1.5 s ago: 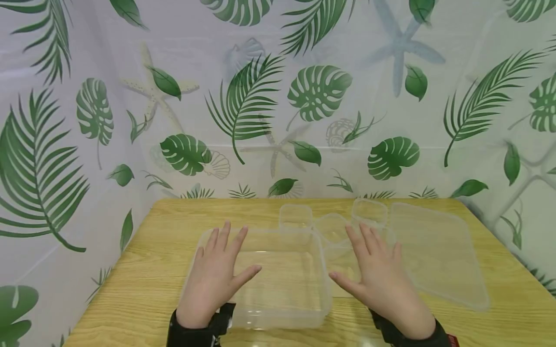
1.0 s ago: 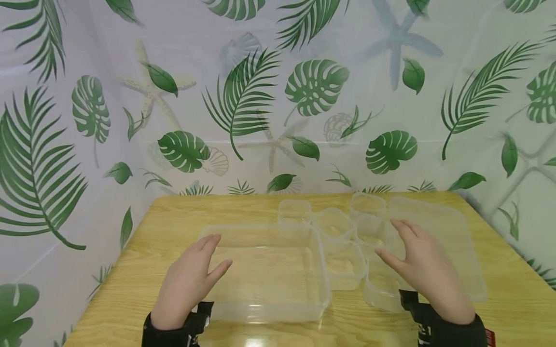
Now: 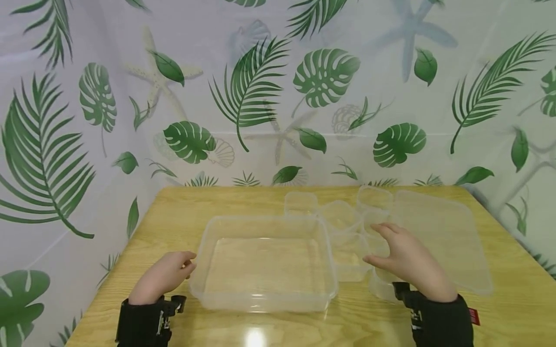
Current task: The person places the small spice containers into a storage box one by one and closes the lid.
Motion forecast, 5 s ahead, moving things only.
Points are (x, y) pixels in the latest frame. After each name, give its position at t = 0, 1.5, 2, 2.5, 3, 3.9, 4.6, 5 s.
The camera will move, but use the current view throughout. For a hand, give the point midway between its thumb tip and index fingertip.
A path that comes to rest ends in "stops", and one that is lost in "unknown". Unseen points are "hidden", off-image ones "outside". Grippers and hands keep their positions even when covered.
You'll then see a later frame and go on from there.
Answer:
small clear square spice container: (387, 280) (391, 274) (398, 276) (400, 267) (345, 249) (281, 251) (285, 257) (284, 255)
right hand: (368, 235) (395, 261) (404, 260) (404, 254) (356, 242) (291, 238) (295, 242) (295, 246)

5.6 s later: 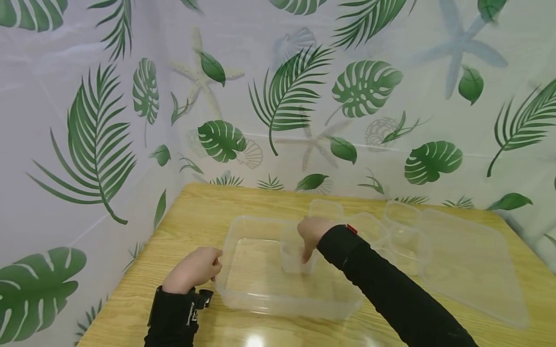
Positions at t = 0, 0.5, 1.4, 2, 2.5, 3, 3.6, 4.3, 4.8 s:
small clear square spice container: (298, 250) (283, 247) (256, 243) stops
right hand: (311, 245) (296, 241) (271, 235) (267, 235) (268, 233) (292, 227) (349, 225) (376, 254) (381, 258)

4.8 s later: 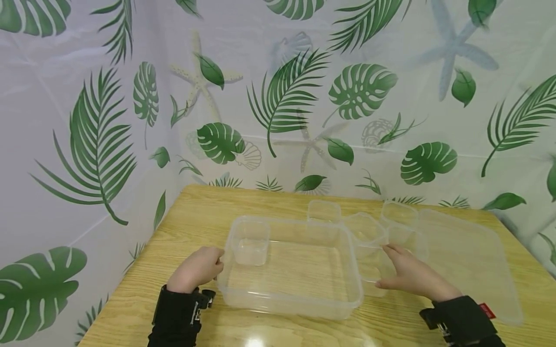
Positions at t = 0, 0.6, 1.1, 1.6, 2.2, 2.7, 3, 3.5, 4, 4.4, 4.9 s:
small clear square spice container: (376, 271) (375, 272) (378, 277) (378, 279) (380, 278) (390, 268) (391, 257) (382, 243) (352, 245) (336, 252) (331, 266)
right hand: (378, 257) (375, 258) (380, 263) (380, 264) (383, 265) (395, 257) (396, 248) (387, 237) (359, 238) (345, 245) (339, 253)

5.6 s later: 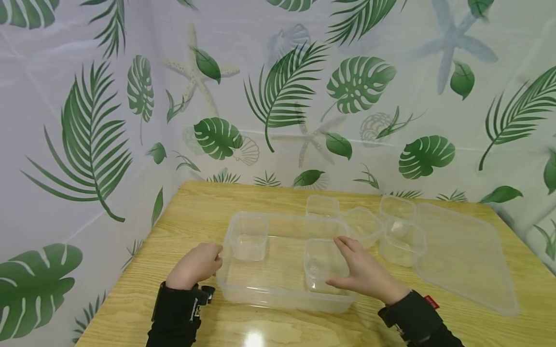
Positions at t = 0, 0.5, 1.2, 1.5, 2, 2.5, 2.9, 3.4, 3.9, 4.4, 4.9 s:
small clear square spice container: (326, 265) (324, 266) (324, 267) (323, 267) (313, 265) (301, 257) (295, 252) (286, 244) stops
right hand: (334, 251) (333, 254) (336, 255) (337, 255) (327, 252) (318, 251) (312, 248) (306, 243) stops

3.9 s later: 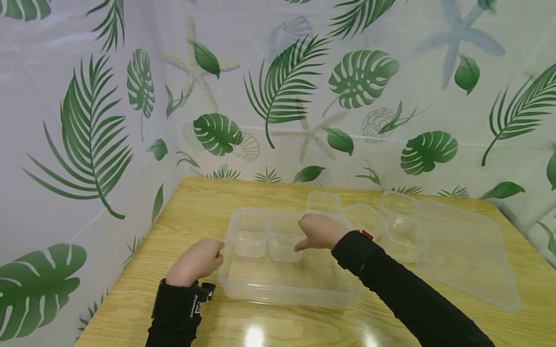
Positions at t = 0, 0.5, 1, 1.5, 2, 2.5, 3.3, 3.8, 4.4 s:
right hand: (307, 238) (307, 237) (306, 236) (326, 219) (373, 216) (398, 224) (406, 229) stops

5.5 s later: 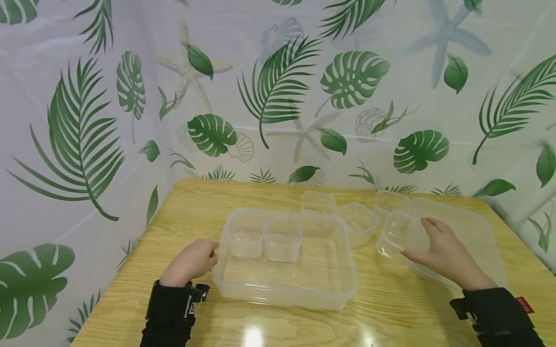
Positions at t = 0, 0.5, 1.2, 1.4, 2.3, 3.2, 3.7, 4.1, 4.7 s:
small clear square spice container: (402, 238) (382, 228) (335, 243) (330, 251) (326, 256) (320, 241) (320, 239) (322, 241) (321, 245)
right hand: (409, 228) (389, 225) (346, 236) (340, 241) (334, 244) (331, 233) stops

